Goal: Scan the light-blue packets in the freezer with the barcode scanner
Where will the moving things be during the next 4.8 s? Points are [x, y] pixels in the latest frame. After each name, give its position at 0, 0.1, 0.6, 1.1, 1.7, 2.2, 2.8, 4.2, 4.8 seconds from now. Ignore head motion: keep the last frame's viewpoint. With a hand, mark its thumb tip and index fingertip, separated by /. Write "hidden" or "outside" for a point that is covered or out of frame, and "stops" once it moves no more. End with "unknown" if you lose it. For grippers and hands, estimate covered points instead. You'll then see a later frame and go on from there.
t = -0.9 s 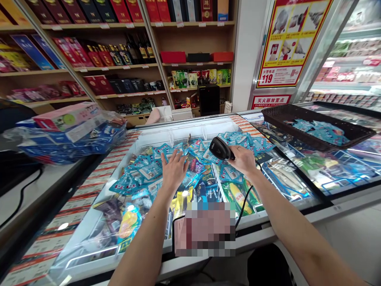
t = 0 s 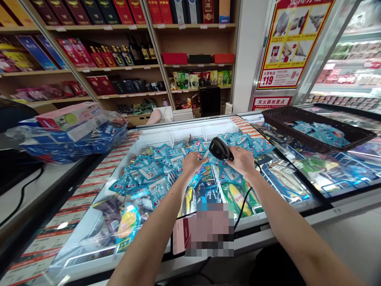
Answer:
black barcode scanner: [220, 149] [219, 150] [218, 152] [214, 157] [211, 160] [211, 160] [217, 154] stops
light-blue packet: [199, 156] [197, 153] [188, 162] [189, 154] [191, 154] [192, 154] [179, 152] hidden hidden
light-blue packet: hidden hidden hidden hidden hidden hidden hidden [189, 163] [185, 154]
left hand: [207, 159]/[202, 159] [202, 155]/[198, 155] [182, 156]/[183, 153] [190, 160]/[182, 148] [189, 159]/[187, 153] [190, 159]/[187, 153] [189, 163]/[187, 153] [198, 164]/[190, 160] [184, 161]/[177, 154]
right hand: [227, 157]/[227, 150] [227, 157]/[227, 151] [225, 159]/[226, 152] [223, 162]/[222, 157] [221, 164]/[219, 158] [220, 165]/[219, 160] [226, 161]/[225, 154] stops

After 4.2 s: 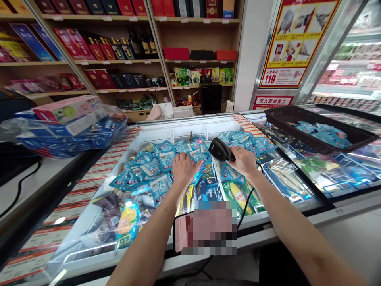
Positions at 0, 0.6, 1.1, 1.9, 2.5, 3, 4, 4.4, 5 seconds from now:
black barcode scanner: [221, 150] [221, 152] [218, 155] [214, 159] [214, 159] [228, 145] [228, 148] [227, 149] [231, 152]
light-blue packet: [191, 160] [188, 151] [189, 149] [192, 150] [192, 150] [165, 147] hidden hidden hidden
left hand: [201, 161]/[192, 157] [187, 158]/[180, 150] [185, 156]/[182, 148] [187, 156]/[186, 149] [187, 156]/[187, 149] [180, 156]/[177, 144] [201, 162]/[205, 156] [213, 155]/[215, 149] [220, 158]/[210, 151]
right hand: [229, 157]/[228, 150] [229, 159]/[228, 152] [227, 160]/[226, 154] [224, 164]/[222, 157] [223, 164]/[221, 158] [234, 154]/[237, 148] [235, 155]/[236, 150] [235, 156]/[235, 150] [239, 159]/[239, 152]

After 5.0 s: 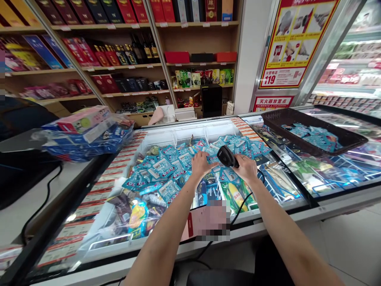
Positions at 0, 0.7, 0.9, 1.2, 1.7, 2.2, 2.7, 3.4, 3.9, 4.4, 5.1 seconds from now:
black barcode scanner: [227, 157] [219, 162] [217, 165] [219, 162] [216, 165] [217, 165] [217, 165] [223, 157] stops
light-blue packet: [210, 157] [199, 157] [198, 157] [201, 158] [200, 159] [200, 159] [200, 159] [188, 160] hidden hidden hidden
left hand: [217, 163]/[209, 156] [196, 160]/[194, 158] [196, 161]/[194, 158] [198, 162]/[195, 159] [200, 163]/[196, 158] [198, 163]/[195, 154] [199, 163]/[194, 154] [192, 164]/[192, 154] [202, 165]/[205, 158] [205, 168]/[208, 161] [205, 168]/[207, 163]
right hand: [234, 163]/[234, 157] [227, 168]/[227, 162] [225, 170]/[224, 164] [226, 168]/[226, 162] [224, 171]/[224, 165] [224, 172]/[224, 164] [224, 171]/[225, 165] [228, 165]/[232, 159] stops

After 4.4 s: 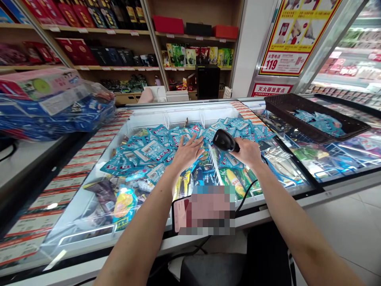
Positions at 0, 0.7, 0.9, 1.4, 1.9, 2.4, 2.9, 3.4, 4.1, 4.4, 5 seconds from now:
black barcode scanner: [224, 141] [224, 141] [224, 141] [224, 141] [223, 142] [219, 145] [218, 145] [217, 146] [230, 136] stops
light-blue packet: hidden [196, 147] [196, 147] [197, 146] [198, 144] [199, 136] [199, 137] [198, 137] [179, 138] hidden hidden
left hand: [204, 150]/[207, 143] [204, 151]/[206, 145] [202, 149]/[201, 147] [202, 148]/[203, 144] [202, 148]/[195, 139] [196, 142]/[195, 133] [196, 142]/[195, 132] [196, 142]/[195, 133] [189, 144]/[195, 141] [197, 144]/[200, 135] [199, 146]/[211, 136]
right hand: [229, 150]/[234, 142] [230, 150]/[234, 143] [230, 150]/[234, 143] [230, 150]/[233, 143] [229, 150]/[232, 144] [226, 154]/[227, 145] [226, 153]/[226, 145] [226, 153]/[226, 145] [234, 145]/[239, 139] stops

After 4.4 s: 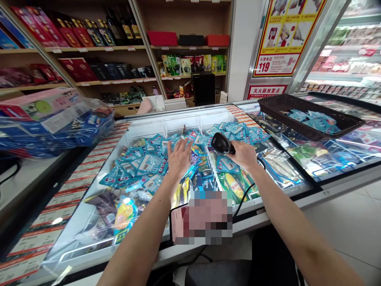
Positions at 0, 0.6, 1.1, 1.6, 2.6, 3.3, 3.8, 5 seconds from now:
black barcode scanner: [222, 144] [222, 142] [220, 145] [218, 146] [212, 150] [212, 150] [212, 149] [219, 146]
light-blue packet: hidden hidden [196, 146] [196, 147] [194, 142] [195, 142] [195, 142] [170, 145]
left hand: [192, 152]/[194, 143] [194, 154]/[206, 142] [199, 151]/[193, 152] [193, 151]/[191, 143] [190, 148]/[188, 141] [190, 148]/[188, 141] [190, 148]/[188, 141] [183, 155]/[181, 143]
right hand: [227, 152]/[231, 146] [228, 152]/[232, 147] [225, 153]/[229, 146] [225, 154]/[228, 147] [221, 157]/[221, 149] [221, 157]/[221, 149] [222, 156]/[221, 149] [226, 154]/[227, 147]

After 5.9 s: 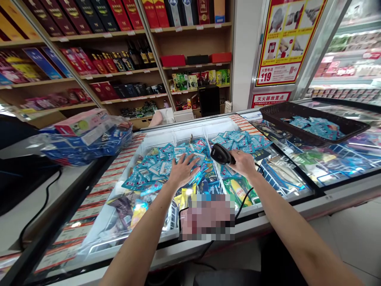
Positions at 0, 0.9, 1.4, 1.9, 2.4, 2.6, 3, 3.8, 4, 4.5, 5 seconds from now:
black barcode scanner: [221, 155] [238, 150] [252, 145] [247, 148] [238, 148] [236, 148] [233, 152] [220, 160] [216, 157] [213, 163] [212, 163]
bunch of light-blue packets: hidden [223, 156] [230, 152] [224, 153] [218, 155] [218, 155] [218, 155] hidden hidden hidden hidden
light-blue packet: hidden hidden hidden hidden hidden [208, 145] [204, 148] [193, 155] stops
left hand: [199, 169]/[201, 159] [212, 166]/[211, 155] [249, 166]/[244, 149] [238, 168]/[236, 156] [213, 143]/[209, 137] [212, 146]/[211, 143] [209, 151]/[203, 147] [189, 158]/[187, 150] [190, 158]/[188, 149] [193, 158]/[193, 149] [192, 159]/[190, 152]
right hand: [228, 161]/[229, 154] [244, 158]/[248, 152] [257, 155]/[261, 150] [254, 156]/[258, 152] [244, 155]/[248, 151] [241, 156]/[245, 151] [240, 160]/[242, 153] [230, 165]/[227, 159] [227, 163]/[222, 155] [224, 167]/[220, 161] [224, 167]/[219, 161]

